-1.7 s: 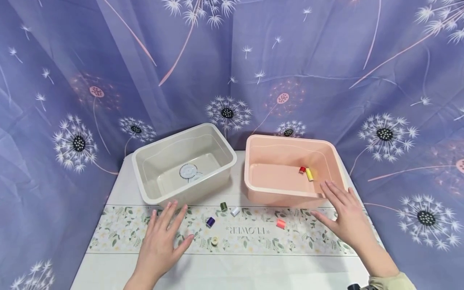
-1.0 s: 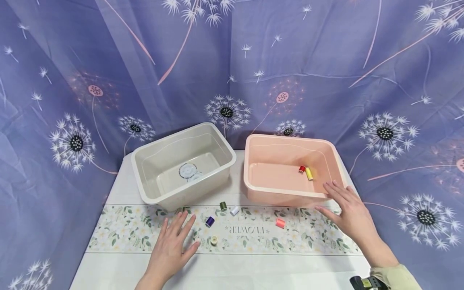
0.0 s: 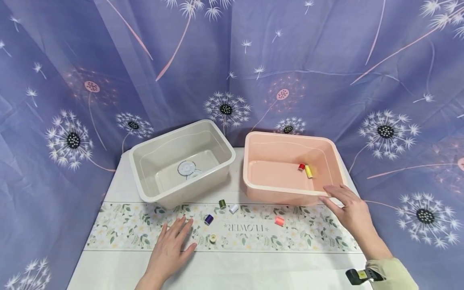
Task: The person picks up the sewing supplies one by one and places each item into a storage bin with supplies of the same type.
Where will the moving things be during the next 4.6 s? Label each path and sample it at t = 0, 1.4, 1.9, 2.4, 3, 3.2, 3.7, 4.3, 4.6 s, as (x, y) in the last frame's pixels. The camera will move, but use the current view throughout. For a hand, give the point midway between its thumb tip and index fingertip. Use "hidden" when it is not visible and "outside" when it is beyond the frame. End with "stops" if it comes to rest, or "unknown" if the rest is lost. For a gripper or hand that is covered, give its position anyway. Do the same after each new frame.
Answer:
purple thread spool: (209, 219) (209, 219) (209, 219) (209, 219) (210, 221) (210, 220) (211, 215) (217, 203) (224, 196)
left hand: (196, 232) (204, 220) (210, 220) (213, 219) (214, 220) (214, 220) (215, 214) (220, 202) (227, 196)

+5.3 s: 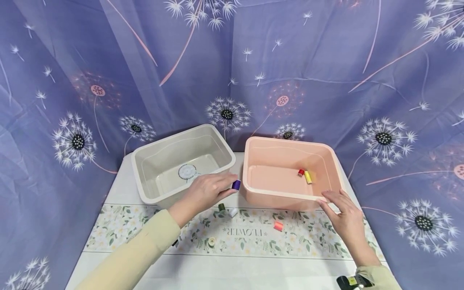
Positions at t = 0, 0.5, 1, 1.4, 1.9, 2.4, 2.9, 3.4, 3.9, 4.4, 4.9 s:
purple thread spool: (236, 185) (248, 176) (258, 167) (266, 162) (269, 160) (268, 162) (266, 167) (256, 183) stops
left hand: (239, 185) (251, 175) (261, 167) (269, 163) (271, 165) (269, 167) (267, 171) (265, 170) (268, 168) (265, 165) (250, 167)

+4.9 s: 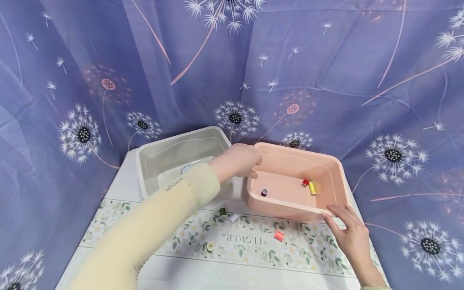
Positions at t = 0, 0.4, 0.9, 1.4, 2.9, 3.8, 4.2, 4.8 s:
pale yellow thread spool: (210, 247) (210, 247) (210, 247) (210, 247) (210, 247) (210, 247) (210, 245) (209, 238)
left hand: (258, 174) (249, 178) (234, 186) (221, 199) (213, 240) (216, 244) (215, 245) (215, 236)

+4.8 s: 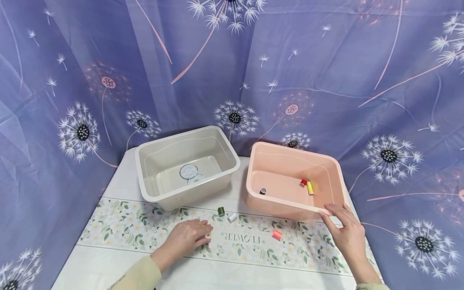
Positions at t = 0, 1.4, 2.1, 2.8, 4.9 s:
pale yellow thread spool: (208, 237) (228, 206) (241, 192) (257, 180) hidden
left hand: (214, 234) (234, 205) (247, 192) (261, 183) unknown

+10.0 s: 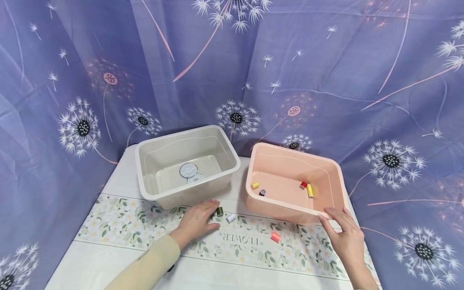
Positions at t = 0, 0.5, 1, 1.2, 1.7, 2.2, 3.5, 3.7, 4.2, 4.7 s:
dark green thread spool: (220, 212) (220, 212) (220, 212) (220, 212) (221, 211) (222, 211) (228, 204) (230, 202) (240, 195) (251, 187)
left hand: (221, 214) (223, 213) (223, 211) (224, 211) (225, 210) (224, 210) (230, 202) (233, 199) (242, 192) (254, 186)

